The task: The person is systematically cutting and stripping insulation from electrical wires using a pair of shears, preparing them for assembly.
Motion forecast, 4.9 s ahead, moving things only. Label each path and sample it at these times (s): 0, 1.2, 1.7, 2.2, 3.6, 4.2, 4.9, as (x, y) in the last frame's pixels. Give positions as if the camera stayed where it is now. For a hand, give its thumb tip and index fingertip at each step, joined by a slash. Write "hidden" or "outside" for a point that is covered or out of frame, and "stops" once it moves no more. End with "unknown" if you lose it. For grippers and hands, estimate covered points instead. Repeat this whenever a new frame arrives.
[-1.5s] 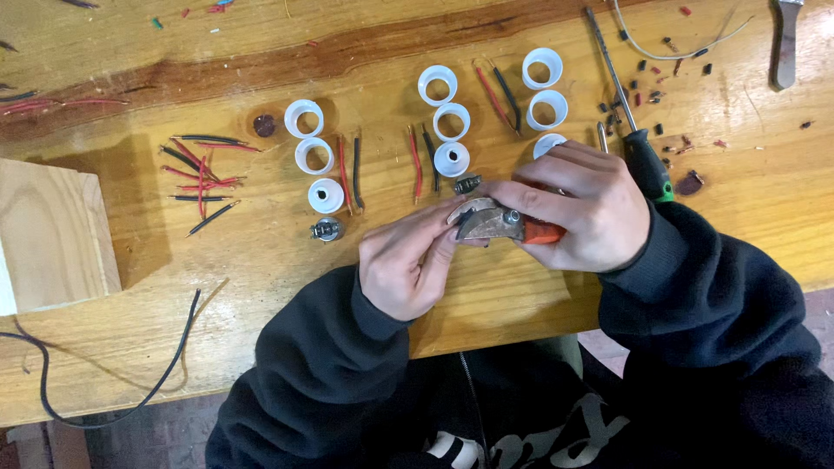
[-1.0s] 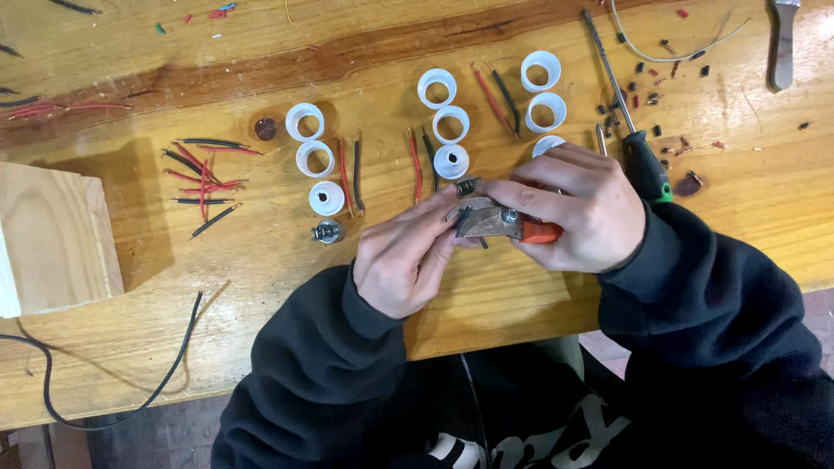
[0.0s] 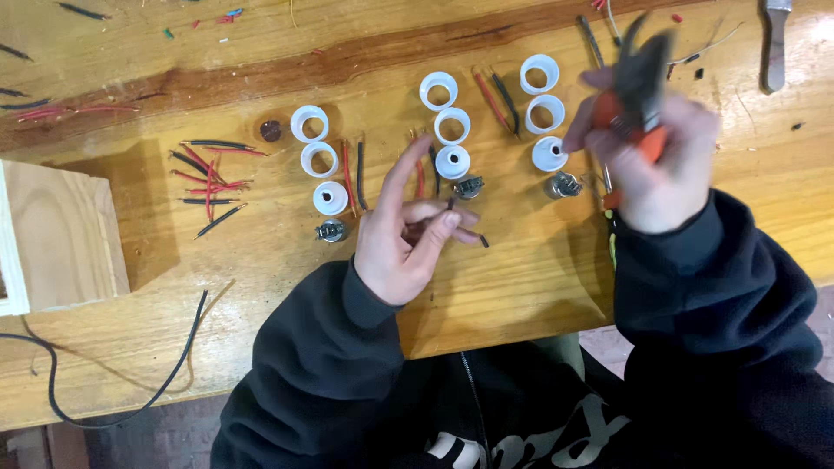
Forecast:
orange-handled pruning shears: (636, 115) (546, 208) (524, 218) (512, 226) (508, 236) (518, 251) (512, 240)
short black wire: (450, 208) (440, 200) (461, 206) (455, 211) (452, 221) (460, 257) (453, 231)
left hand: (457, 215)/(428, 145) (438, 213)/(424, 209) (458, 224)/(446, 213) (449, 216)/(453, 211) (450, 224)/(459, 222) (467, 248)/(475, 253) (477, 243)/(457, 237)
right hand: (594, 140)/(574, 106) (531, 197)/(504, 164) (508, 212)/(484, 181) (506, 214)/(478, 196) (502, 221)/(476, 205) (504, 234)/(483, 222) (495, 221)/(476, 201)

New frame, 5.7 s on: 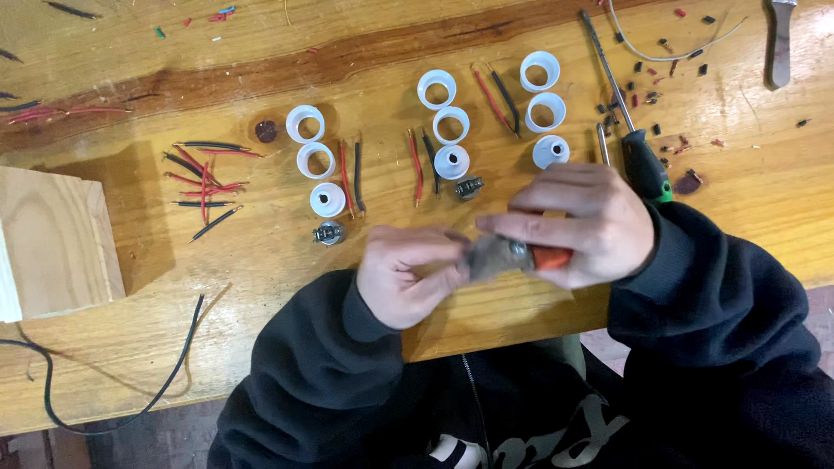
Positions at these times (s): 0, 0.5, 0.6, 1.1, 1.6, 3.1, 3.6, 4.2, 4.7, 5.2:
orange-handled pruning shears: (532, 255) (523, 245) (527, 256) (512, 232) (522, 254) (514, 233) (511, 230) (556, 222) (531, 219) (522, 216)
short black wire: (463, 261) (461, 245) (461, 273) (452, 219) (456, 282) (450, 221) (448, 219) (449, 225) (449, 231) (447, 222)
left hand: (473, 278)/(480, 280) (461, 251)/(469, 250) (468, 269)/(477, 284) (455, 226)/(449, 230) (467, 271)/(480, 282) (452, 236)/(459, 243) (453, 236)/(454, 246) (479, 278)/(503, 228) (461, 240)/(470, 233) (459, 233)/(462, 231)
right hand: (507, 252)/(481, 231) (497, 236)/(478, 210) (495, 254)/(474, 222) (502, 212)/(476, 191) (497, 252)/(474, 224) (504, 225)/(477, 193) (504, 224)/(475, 195) (529, 229)/(512, 189) (527, 214)/(498, 178) (524, 214)/(490, 177)

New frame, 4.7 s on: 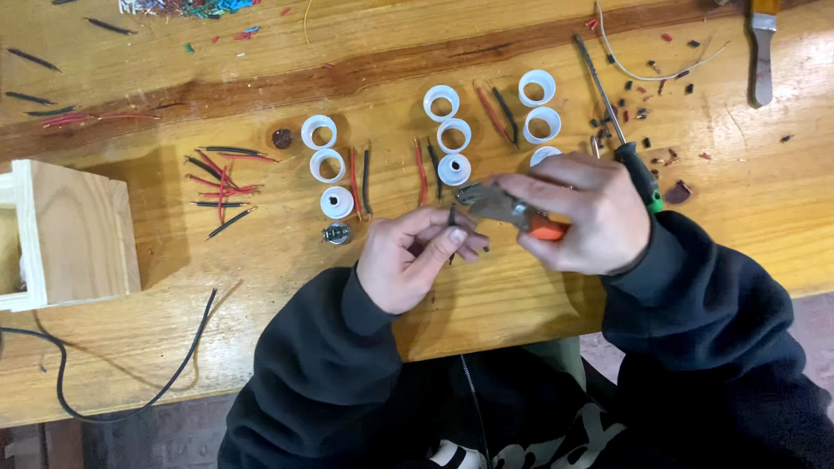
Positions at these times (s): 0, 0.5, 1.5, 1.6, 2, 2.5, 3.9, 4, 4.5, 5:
orange-handled pruning shears: (529, 219) (521, 218) (514, 230) (514, 230) (515, 232) (520, 242) (518, 232) (517, 232) (616, 151) (631, 162)
short black wire: (452, 228) (450, 220) (449, 215) (449, 215) (449, 216) (457, 260) (454, 223) (454, 222) (445, 219) (471, 217)
left hand: (463, 235)/(471, 231) (461, 229)/(464, 229) (465, 227)/(472, 224) (465, 227)/(468, 227) (466, 227)/(460, 220) (461, 249)/(481, 259) (457, 235)/(464, 221) (456, 232)/(465, 216) (454, 218)/(450, 171) (474, 218)/(483, 213)
right hand: (525, 215)/(498, 180) (523, 215)/(491, 180) (511, 227)/(483, 193) (510, 227)/(482, 194) (509, 226)/(483, 197) (504, 238)/(480, 205) (507, 221)/(483, 194) (507, 221)/(482, 191) (579, 154)/(569, 133) (603, 159)/(593, 144)

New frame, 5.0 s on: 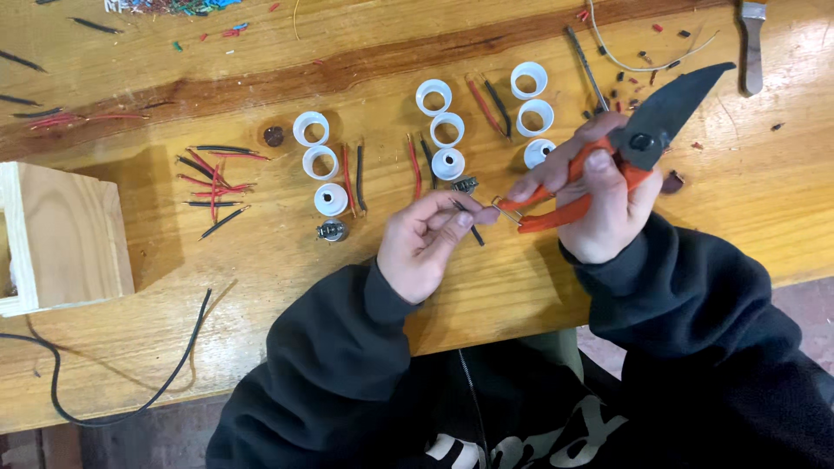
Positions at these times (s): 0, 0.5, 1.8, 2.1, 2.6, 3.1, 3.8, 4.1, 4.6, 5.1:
orange-handled pruning shears: (623, 156) (588, 157) (678, 164) (686, 158) stops
short black wire: (465, 214) (466, 215) (518, 239) (513, 242) (487, 239) (459, 223) (464, 223) (464, 221) (448, 226) (446, 230)
yellow and black screwdriver: (585, 148) (585, 148) (585, 148) (623, 220) (585, 166) stops
left hand: (468, 215)/(477, 210) (471, 217)/(478, 207) (541, 238)/(541, 236) (535, 242)/(537, 238) (504, 237)/(511, 235) (475, 221)/(477, 221) (469, 224)/(473, 225) (467, 221)/(473, 219) (469, 221)/(474, 216) (472, 224)/(478, 221)
right hand: (595, 154)/(585, 139) (564, 157)/(548, 142) (662, 171)/(701, 144) (588, 242)/(607, 215) (552, 207)/(547, 188) (488, 208)/(483, 220) stops

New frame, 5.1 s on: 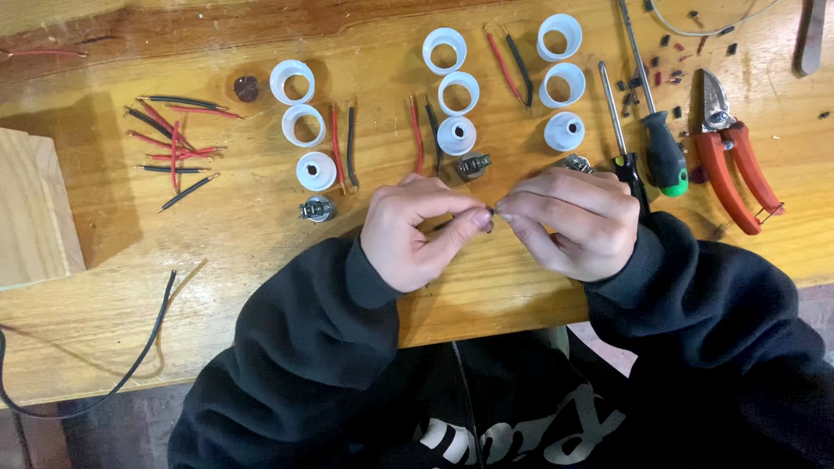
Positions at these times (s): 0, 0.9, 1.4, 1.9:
short black wire: (453, 220) (447, 213) (457, 222) (486, 220)

